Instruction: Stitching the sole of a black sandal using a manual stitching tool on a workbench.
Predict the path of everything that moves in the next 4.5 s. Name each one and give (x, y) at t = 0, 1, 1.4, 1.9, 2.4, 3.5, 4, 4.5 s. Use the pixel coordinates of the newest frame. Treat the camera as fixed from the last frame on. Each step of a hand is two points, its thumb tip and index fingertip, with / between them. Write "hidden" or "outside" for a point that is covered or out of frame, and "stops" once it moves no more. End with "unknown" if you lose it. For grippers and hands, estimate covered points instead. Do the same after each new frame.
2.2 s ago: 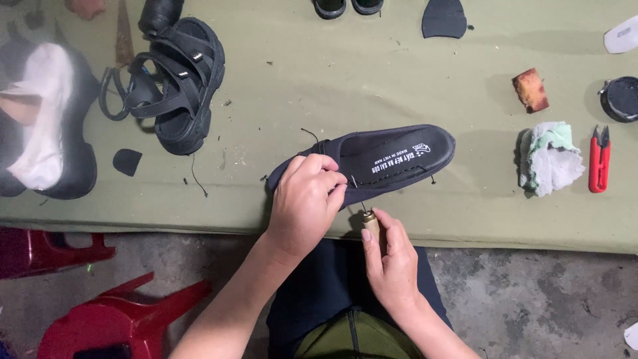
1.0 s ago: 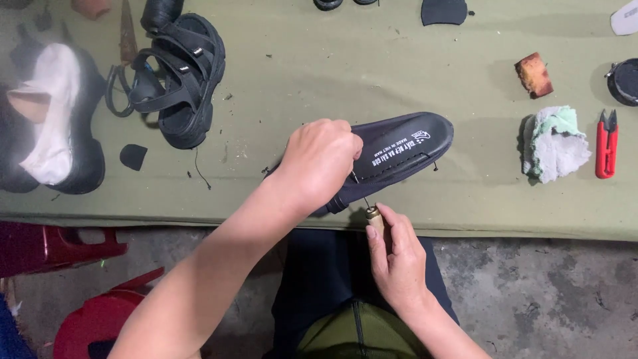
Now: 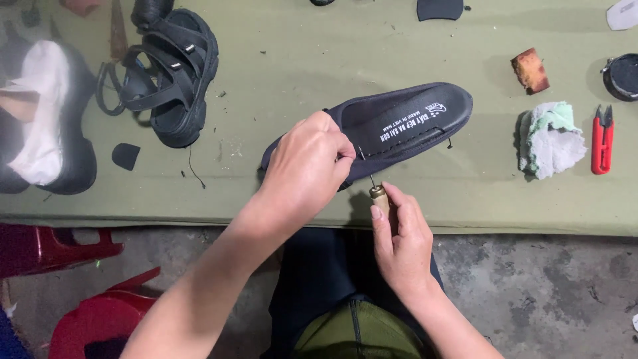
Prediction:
black slip-on sandal with gold buckle: (369, 134) (343, 144) (345, 146) (345, 149) (351, 148) (352, 151) stops
wooden-handled stitching awl: (379, 197) (356, 201) (357, 205) (358, 206) (362, 206) (365, 209) stops
left hand: (337, 153)/(344, 160) (336, 177)/(329, 158) (336, 177)/(335, 165) (337, 179)/(335, 169) (339, 179)/(338, 169) (341, 180)/(339, 172) (340, 180)/(338, 172) (335, 183)/(339, 174)
right hand: (377, 209)/(386, 186) (363, 210)/(360, 193) (363, 214)/(360, 200) (356, 215)/(357, 197) (359, 219)/(369, 200) (362, 223)/(373, 202) (363, 224)/(359, 209) (365, 229)/(375, 208)

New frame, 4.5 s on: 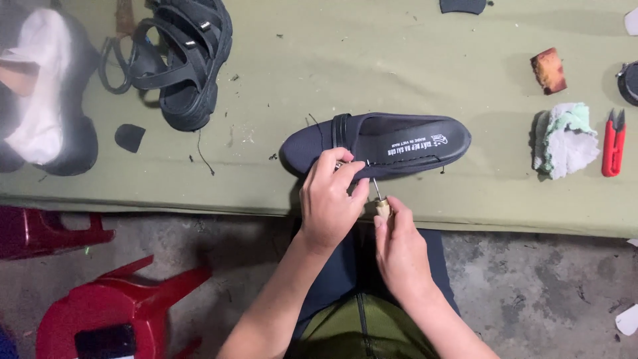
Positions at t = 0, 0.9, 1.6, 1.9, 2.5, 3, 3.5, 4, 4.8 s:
wooden-handled stitching awl: (382, 206) (386, 206) (389, 206) (389, 209) (389, 209) (403, 215) (403, 211) (397, 213) (404, 214)
left hand: (355, 174)/(360, 165) (360, 172)/(363, 160) (366, 169)/(367, 158) (366, 171)/(367, 160) (368, 172)/(366, 161) (369, 180)/(367, 166) (369, 175)/(368, 161) (366, 178)/(366, 160) (350, 180)/(359, 169)
right hand: (380, 222)/(389, 201) (383, 222)/(395, 198) (387, 219)/(390, 201) (389, 219)/(383, 206) (386, 226)/(399, 203) (408, 223)/(398, 214) (413, 218)/(402, 215) (399, 221)/(387, 210) (402, 228)/(409, 206)

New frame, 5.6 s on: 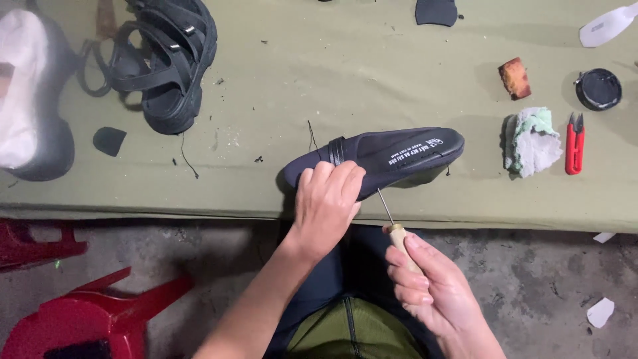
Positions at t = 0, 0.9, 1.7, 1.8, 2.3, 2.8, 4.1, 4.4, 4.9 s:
wooden-handled stitching awl: (398, 235) (406, 240) (411, 234) (412, 233) (430, 224) (442, 226) (404, 218) stops
left hand: (349, 196)/(356, 178) (353, 198)/(364, 176) (357, 201)/(368, 175) (357, 201)/(368, 175) (351, 195)/(368, 175) (333, 172)/(354, 194) (347, 192)/(350, 175) (344, 181)/(350, 171) (346, 171)/(344, 174)
right hand: (407, 242)/(389, 232) (413, 249)/(399, 238) (411, 252)/(420, 223) (417, 250)/(419, 223) (435, 239)/(442, 221) (442, 242)/(446, 219) (409, 234)/(407, 210) stops

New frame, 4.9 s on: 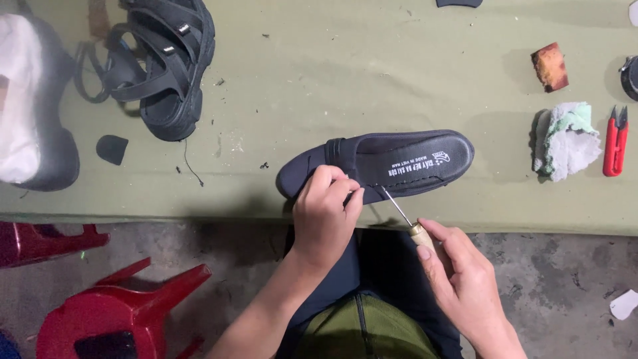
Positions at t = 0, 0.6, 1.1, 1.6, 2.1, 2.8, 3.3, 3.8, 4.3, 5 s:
wooden-handled stitching awl: (419, 234) (430, 254) (426, 261) (424, 264) (423, 264) (429, 256) (427, 248) (420, 241) (432, 226) (435, 231)
left hand: (353, 184)/(351, 189) (350, 187)/(351, 196) (352, 191)/(350, 195) (352, 191)/(351, 197) (351, 192)/(350, 197) (365, 217)/(367, 182) (341, 200)/(359, 198) (346, 194)/(361, 200) (347, 200)/(349, 184) (300, 200)/(296, 207)
right hand: (422, 251)/(420, 225) (435, 270)/(431, 242) (429, 273)/(424, 248) (428, 278)/(425, 251) (427, 278)/(422, 253) (435, 271)/(429, 245) (433, 263)/(427, 238) (425, 257)/(420, 230) (441, 239)/(433, 215) (447, 244)/(435, 218)

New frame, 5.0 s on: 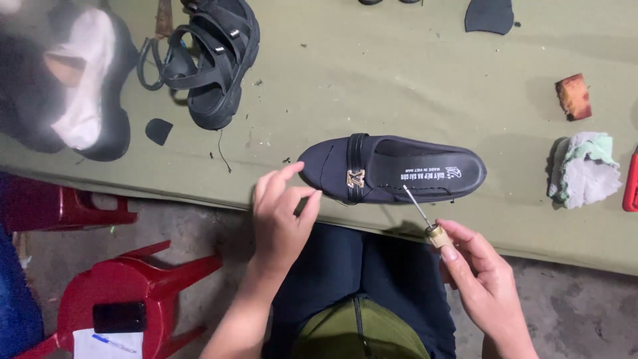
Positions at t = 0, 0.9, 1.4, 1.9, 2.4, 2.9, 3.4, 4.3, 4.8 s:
black slip-on sandal with gold buckle: (391, 170) (391, 170) (391, 170) (388, 164) (380, 164) (380, 159) (380, 157) (381, 166) (382, 167)
wooden-handled stitching awl: (437, 236) (440, 242) (440, 244) (436, 253) (432, 239) (415, 221) (429, 224) (465, 234) (511, 213)
left hand: (314, 190)/(309, 196) (262, 192)/(266, 189) (367, 204)/(368, 176) (363, 191)/(362, 185) (366, 167)/(367, 161) (369, 157)/(370, 150) (369, 176)/(367, 173) (372, 190)/(378, 189) (445, 189)/(444, 167)
right hand: (447, 250)/(438, 225) (453, 253)/(436, 230) (449, 256)/(440, 233) (446, 266)/(439, 240) (442, 251)/(435, 227) (416, 232)/(422, 202) (433, 235)/(435, 208) (470, 243)/(464, 220) (473, 203)/(488, 201)

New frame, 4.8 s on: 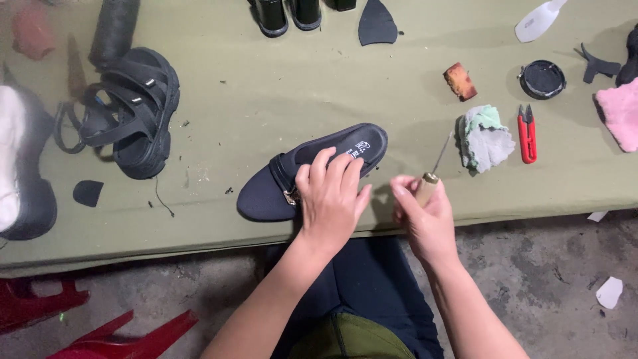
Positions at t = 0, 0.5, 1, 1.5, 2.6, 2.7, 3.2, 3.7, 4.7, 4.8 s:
wooden-handled stitching awl: (427, 186) (406, 166) (412, 163) (414, 162) (348, 225) (348, 226) (346, 228) (346, 207) (347, 213) (343, 216)
left hand: (368, 179)/(360, 160) (370, 164)/(361, 150) (367, 166)/(366, 155) (366, 168)/(362, 157) (306, 210)/(298, 203) (304, 207)/(298, 205) (293, 198)/(301, 206) (288, 195)/(297, 203) (302, 199)/(304, 198) (302, 200)/(304, 199)
right hand: (394, 185)/(407, 181) (374, 170)/(389, 169) (380, 168)/(400, 167) (379, 165)/(399, 165) (348, 236)/(346, 211) (350, 237)/(345, 214) (350, 242)/(344, 217) (352, 226)/(348, 199) (351, 230)/(352, 209) (346, 233)/(346, 211)

